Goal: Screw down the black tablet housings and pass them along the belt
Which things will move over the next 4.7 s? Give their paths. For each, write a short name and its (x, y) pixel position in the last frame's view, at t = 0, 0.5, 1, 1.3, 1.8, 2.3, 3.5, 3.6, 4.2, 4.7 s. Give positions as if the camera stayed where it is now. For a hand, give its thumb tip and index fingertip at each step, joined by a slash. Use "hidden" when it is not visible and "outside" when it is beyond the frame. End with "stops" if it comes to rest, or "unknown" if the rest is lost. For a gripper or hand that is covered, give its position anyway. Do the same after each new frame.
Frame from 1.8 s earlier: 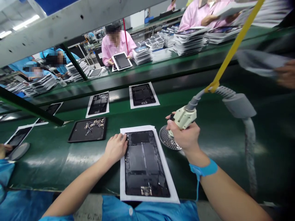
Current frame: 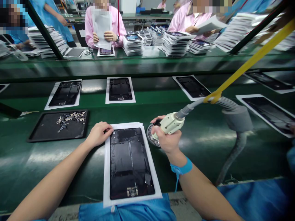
pale green electric screwdriver: (171, 123) (176, 123) (119, 115) (117, 116) (119, 115) (179, 111) (178, 113) (179, 114) (161, 141) (151, 147)
black tablet housing on white sheet: (130, 162) (127, 163) (123, 165) (122, 165) (122, 165) (130, 162) (129, 139) stops
left hand: (113, 129)/(112, 132) (110, 126)/(112, 128) (111, 126)/(114, 129) (111, 126)/(114, 129) (110, 125)/(112, 129) (130, 127)/(127, 127) (130, 112)/(128, 115) stops
right hand: (154, 126)/(157, 120) (156, 124)/(160, 119) (105, 120)/(108, 114) (105, 121)/(107, 116) (106, 120)/(109, 115) (159, 115)/(166, 105) (160, 114)/(166, 108) (160, 114)/(167, 109) (141, 145)/(144, 134) (132, 152)/(135, 140)

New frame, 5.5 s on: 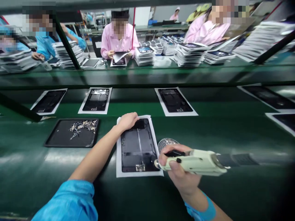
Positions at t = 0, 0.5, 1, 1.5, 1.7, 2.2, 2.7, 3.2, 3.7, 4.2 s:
pale green electric screwdriver: (196, 163) (198, 149) (195, 151) (187, 141) (189, 139) (187, 136) stops
black tablet housing on white sheet: (139, 145) (136, 93) (126, 100) stops
black tablet housing on white sheet: (97, 99) (97, 99) (94, 95) (90, 95) (108, 103) (138, 175) (140, 187) stops
left hand: (138, 118)/(136, 119) (132, 80)/(132, 83) (90, 110)/(94, 109) (89, 108)/(89, 110) (104, 113)/(104, 115) outside/(148, 216) (91, 148)/(93, 148) (68, 130)/(67, 132) (75, 129)/(69, 131) (67, 132)/(67, 132)
right hand: (168, 160)/(171, 150) (174, 145)/(179, 136) (172, 143)/(173, 140) (170, 138)/(173, 134) (172, 136)/(175, 132) stops

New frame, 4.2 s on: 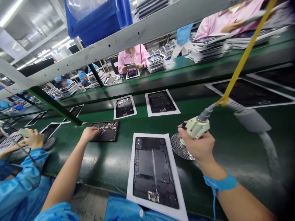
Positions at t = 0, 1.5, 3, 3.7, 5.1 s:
pale green electric screwdriver: (196, 128) (199, 130) (201, 128) (202, 127) (177, 120)
black tablet housing on white sheet: (153, 171) (154, 167) (152, 164) (151, 166) (153, 168)
left hand: (99, 131)/(99, 131) (140, 146)/(138, 141) (137, 136)/(140, 138) (137, 136)/(141, 138) (151, 138)/(150, 132)
right hand: (178, 128)/(183, 124) (178, 130)/(183, 125) (182, 128)/(188, 123) (181, 125)/(188, 121) (161, 122)/(166, 116)

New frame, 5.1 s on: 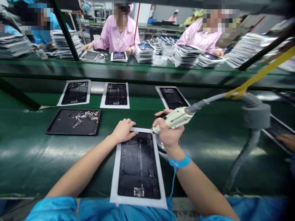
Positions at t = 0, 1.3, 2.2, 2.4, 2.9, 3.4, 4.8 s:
pale green electric screwdriver: (177, 118) (191, 125) (159, 145) (158, 146) (193, 130) (189, 129) (185, 125)
black tablet housing on white sheet: (139, 165) (138, 137) (136, 137) (136, 138) (141, 137) (129, 108) (125, 95)
black tablet housing on white sheet: (116, 95) (116, 95) (116, 95) (116, 95) (116, 95) (116, 95) (120, 106)
left hand: (135, 132)/(134, 126) (135, 113)/(134, 115) (136, 114)/(136, 116) (136, 113)/(136, 114) (121, 136)/(114, 140) (112, 103)/(112, 106) (115, 120)/(114, 122)
right hand: (157, 118)/(164, 112) (173, 123)/(179, 119) (141, 148)/(145, 139) (139, 150)/(143, 142) (173, 128)/(178, 123) (170, 127)/(174, 123) (170, 124)/(173, 122)

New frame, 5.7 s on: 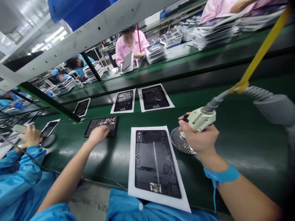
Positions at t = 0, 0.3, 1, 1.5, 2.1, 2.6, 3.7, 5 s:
pale green electric screwdriver: (201, 120) (200, 120) (200, 120) (197, 119) (202, 120) (198, 124) (178, 121) (175, 114)
left hand: (108, 132)/(108, 133) (95, 122)/(95, 125) (131, 132)/(130, 132) (136, 131)/(137, 133) (138, 134)/(138, 132) (135, 128)/(138, 129) (135, 127)/(139, 127) (142, 127)/(144, 125)
right hand: (178, 121)/(183, 116) (178, 121)/(184, 116) (178, 121)/(183, 116) (178, 121)/(183, 118) (179, 122)/(184, 118) (176, 127)/(181, 120) (160, 124)/(164, 117) (155, 116)/(159, 111)

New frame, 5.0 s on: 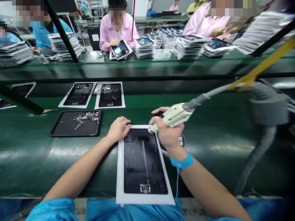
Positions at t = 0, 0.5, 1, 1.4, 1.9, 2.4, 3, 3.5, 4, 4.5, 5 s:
pale green electric screwdriver: (175, 116) (197, 122) (198, 118) (198, 118) (168, 147) (161, 145) (198, 131) (194, 131) (192, 131) (192, 130) (189, 126)
black tablet housing on white sheet: (143, 160) (142, 137) (142, 135) (142, 135) (139, 136) (138, 136) (142, 133) (142, 83) (137, 85) stops
black tablet housing on white sheet: (110, 95) (110, 95) (110, 95) (110, 95) (110, 95) (110, 95) (110, 95) (110, 95) (90, 92) (86, 93) (125, 88)
left hand: (129, 126)/(131, 123) (137, 112)/(136, 115) (137, 111)/(136, 114) (137, 111)/(136, 113) (138, 112)/(138, 114) (135, 110)/(135, 108) (118, 129)/(118, 130) (115, 86)/(117, 89) (83, 108)/(87, 108) (82, 108)/(83, 110) (108, 103)/(108, 106)
right hand: (153, 117)/(157, 111) (175, 120)/(182, 116) (177, 117)/(184, 113) (177, 117)/(184, 113) (147, 152)/(150, 140) (142, 150)/(145, 142) (174, 129)/(180, 125) (172, 128)/(175, 125) (170, 128)/(174, 125) (171, 127)/(174, 124) (171, 125)/(174, 121)

